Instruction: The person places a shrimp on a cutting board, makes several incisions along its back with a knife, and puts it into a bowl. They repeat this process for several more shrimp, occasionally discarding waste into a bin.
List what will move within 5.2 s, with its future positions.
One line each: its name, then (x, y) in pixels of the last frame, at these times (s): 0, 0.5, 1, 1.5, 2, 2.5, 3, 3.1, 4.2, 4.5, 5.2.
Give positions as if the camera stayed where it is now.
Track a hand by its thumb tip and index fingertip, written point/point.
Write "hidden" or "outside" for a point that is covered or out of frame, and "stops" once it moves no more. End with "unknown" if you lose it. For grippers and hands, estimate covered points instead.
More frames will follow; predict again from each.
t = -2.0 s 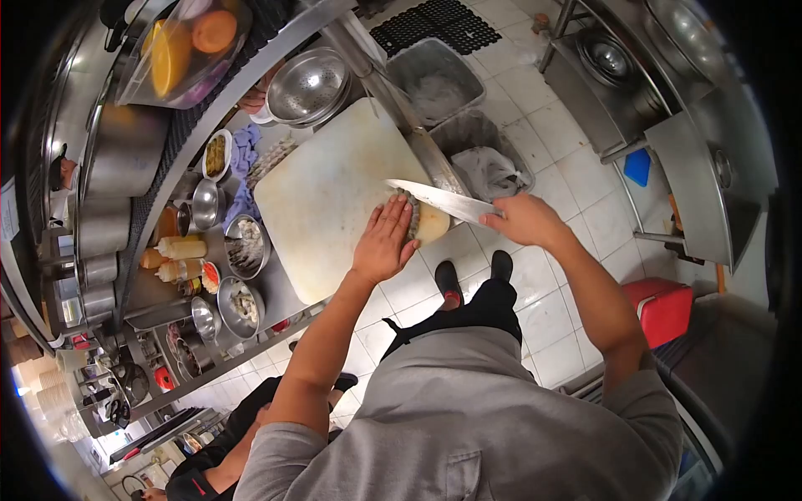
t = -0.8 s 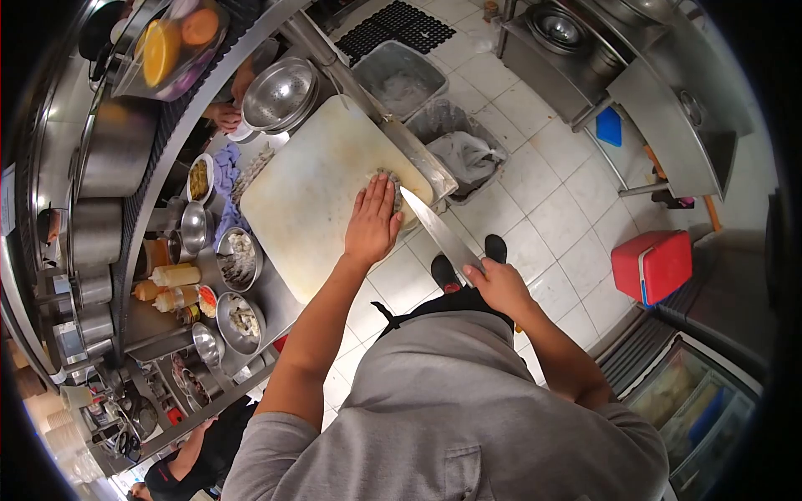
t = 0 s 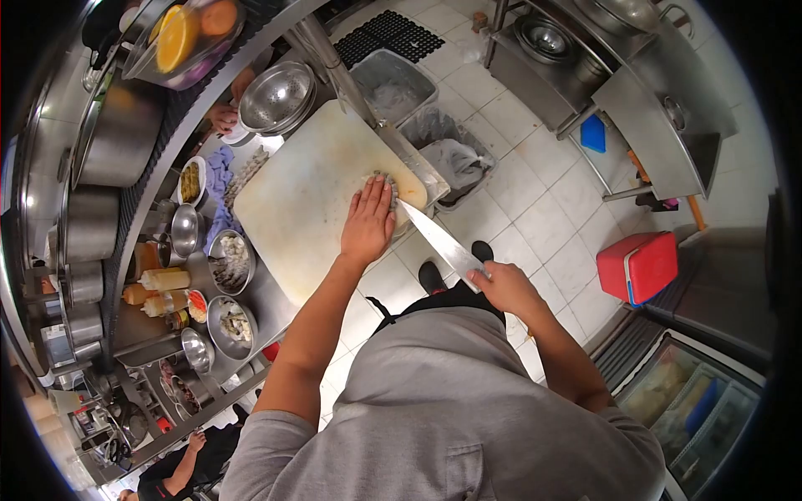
large chef's knife with yellow handle: (445, 244) (451, 242) (451, 242) (453, 205) (496, 162) (448, 185) (487, 162) (486, 164) (436, 224) (437, 223) (441, 219)
raw grey shrimp: (390, 189) (388, 183) (372, 190) (357, 197) (366, 186) (364, 188) (365, 191) (366, 192) stops
left hand: (392, 215)/(386, 184) (391, 202)/(385, 196) (315, 186)/(312, 182) (355, 215)/(347, 205) (372, 188)/(372, 171) (370, 190)/(369, 175) (364, 188)/(366, 174) (363, 190)/(366, 175) (369, 190)/(368, 179) (369, 191)/(369, 178) (369, 190)/(364, 172)
right hand: (471, 273)/(488, 281) (476, 267)/(493, 275) (475, 266)/(492, 271) (479, 241)/(498, 245) (516, 187)/(527, 189) (474, 203)/(485, 203) (500, 184)/(509, 188) (502, 188)/(511, 192) (463, 246)/(477, 251) (467, 247)/(480, 251) (473, 245)/(485, 245)

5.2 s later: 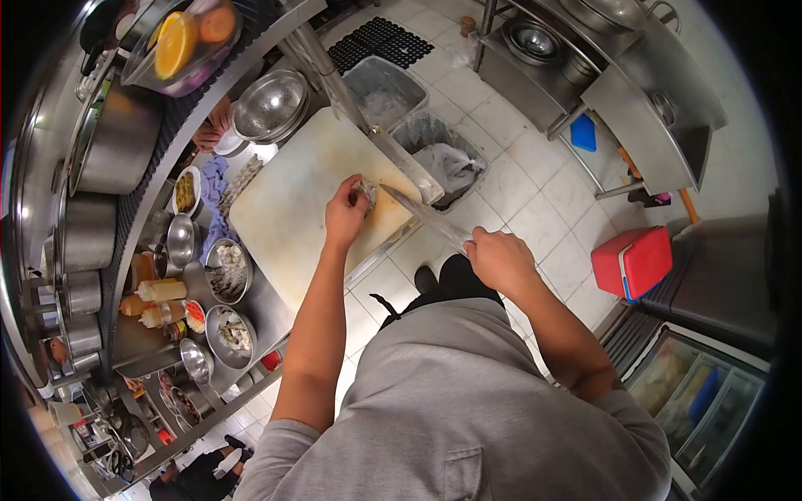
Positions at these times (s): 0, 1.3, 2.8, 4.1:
large chef's knife with yellow handle: (437, 222) (441, 196) (499, 169) (545, 188)
raw grey shrimp: (367, 193) (366, 218) (357, 226) (357, 226)
left hand: (365, 196)/(359, 178) (351, 210)/(339, 208) (379, 156)/(374, 155) (351, 168)/(335, 197)
right hand: (470, 246)/(482, 246) (483, 204)/(493, 207) (529, 190)/(537, 192) (557, 215)/(559, 218)

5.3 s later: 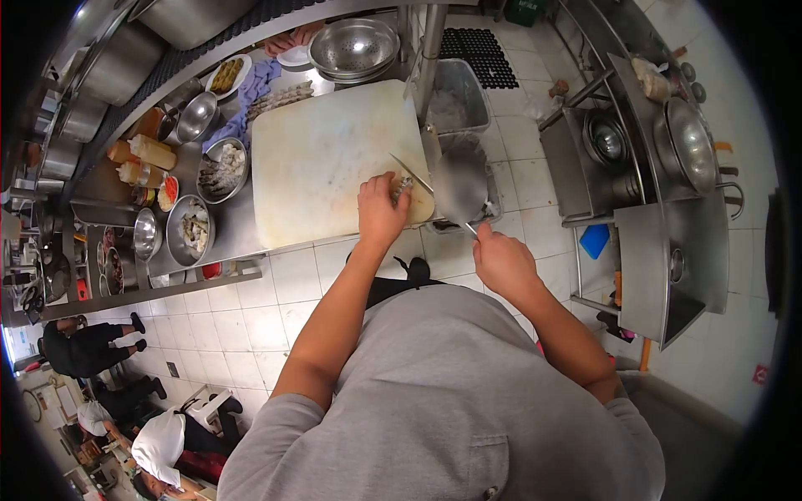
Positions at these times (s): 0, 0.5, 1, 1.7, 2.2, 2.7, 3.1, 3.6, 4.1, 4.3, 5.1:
large chef's knife with yellow handle: (444, 200) (443, 211) (437, 204) (438, 213) (431, 206) (432, 213) (433, 213) (425, 203) (431, 212) (433, 212) (424, 203)
right hand: (478, 243)/(487, 243) (486, 251)/(488, 247) (481, 243)/(482, 241) (481, 253)/(484, 249) (474, 247)/(475, 244) (473, 253)/(480, 252) (474, 256)/(475, 252) (461, 242)/(468, 240) (469, 253)/(478, 253) (469, 255)/(479, 254) (461, 244)/(469, 242)

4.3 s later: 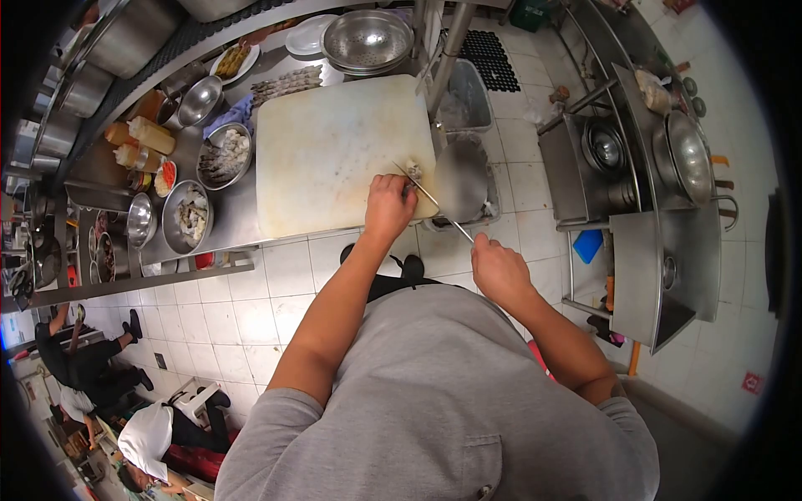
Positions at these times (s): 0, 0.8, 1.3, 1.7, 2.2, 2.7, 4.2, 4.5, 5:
large chef's knife with yellow handle: (441, 208) (433, 198) (440, 206) (433, 197) (436, 203) (433, 200) (444, 207) (425, 208) (419, 206)
left hand: (411, 190)/(407, 183) (405, 193)/(401, 184) (411, 191)/(407, 180) (411, 190)/(407, 182) (411, 189)/(407, 182) (410, 194)/(405, 187) (390, 198)/(388, 187) stops
right hand: (476, 251)/(485, 251) (468, 240)/(475, 238) (475, 248)/(481, 246) (464, 238)/(473, 237) (473, 247)/(477, 245) (470, 243)/(475, 241) (477, 246)/(486, 244) (467, 242)/(476, 240) (462, 236)/(469, 235)

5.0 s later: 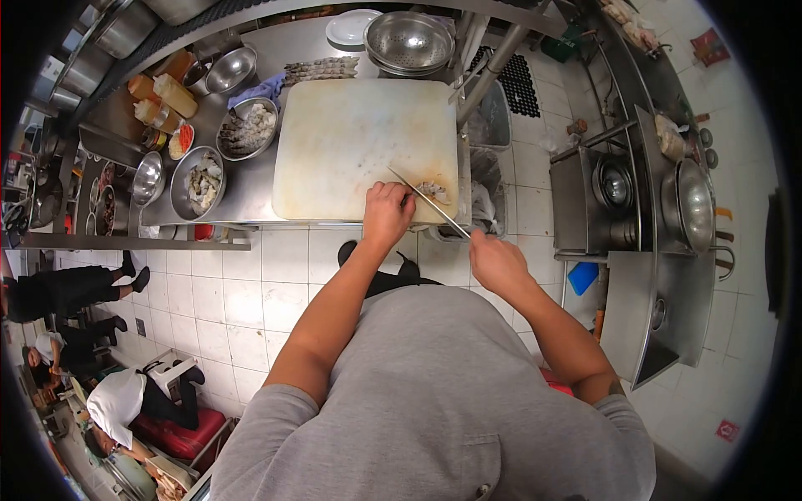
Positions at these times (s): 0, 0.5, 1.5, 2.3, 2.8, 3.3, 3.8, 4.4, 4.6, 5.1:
large chef's knife with yellow handle: (437, 210) (446, 213) (445, 212) (447, 212) (440, 209) (446, 213) (436, 208) (451, 217) (448, 213) (454, 207)
left hand: (412, 198)/(409, 193) (414, 197)/(412, 191) (417, 196)/(414, 190) (418, 199)/(414, 190) (418, 198)/(413, 192) (418, 198)/(413, 191) (418, 199)/(412, 192) (421, 197)/(416, 189) (422, 197)/(417, 189) (427, 195)/(424, 184)

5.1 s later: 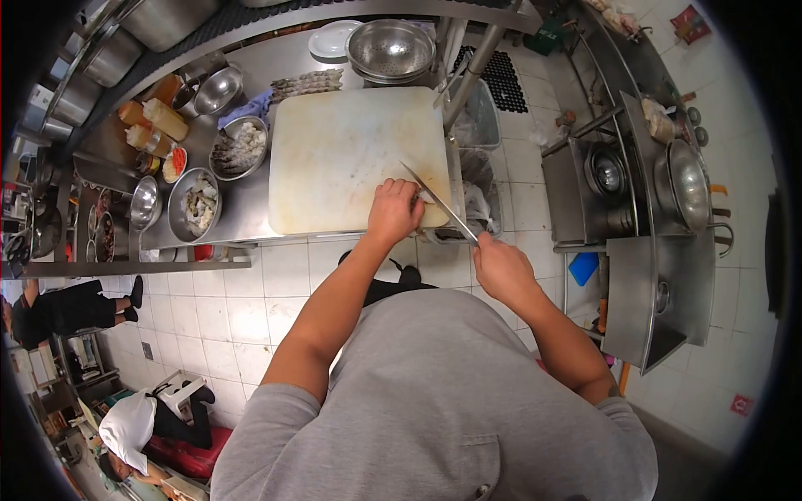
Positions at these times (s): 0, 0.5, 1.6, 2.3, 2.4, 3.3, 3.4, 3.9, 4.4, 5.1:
raw grey shrimp: (424, 197) (421, 196) (410, 187) (418, 184) (416, 187) (423, 180) stops
left hand: (420, 201)/(416, 190) (420, 203)/(415, 193) (399, 192)/(403, 183) (420, 197)/(412, 184) (416, 192)/(407, 183) stops
right hand: (478, 251)/(486, 252) (471, 251)/(478, 250) (472, 236)/(481, 237) (469, 238)/(477, 239) (470, 235)/(478, 237) (482, 252)/(485, 250) (480, 251)/(481, 247) (479, 248)/(483, 247) (480, 246)/(481, 244) (474, 250)/(478, 248)

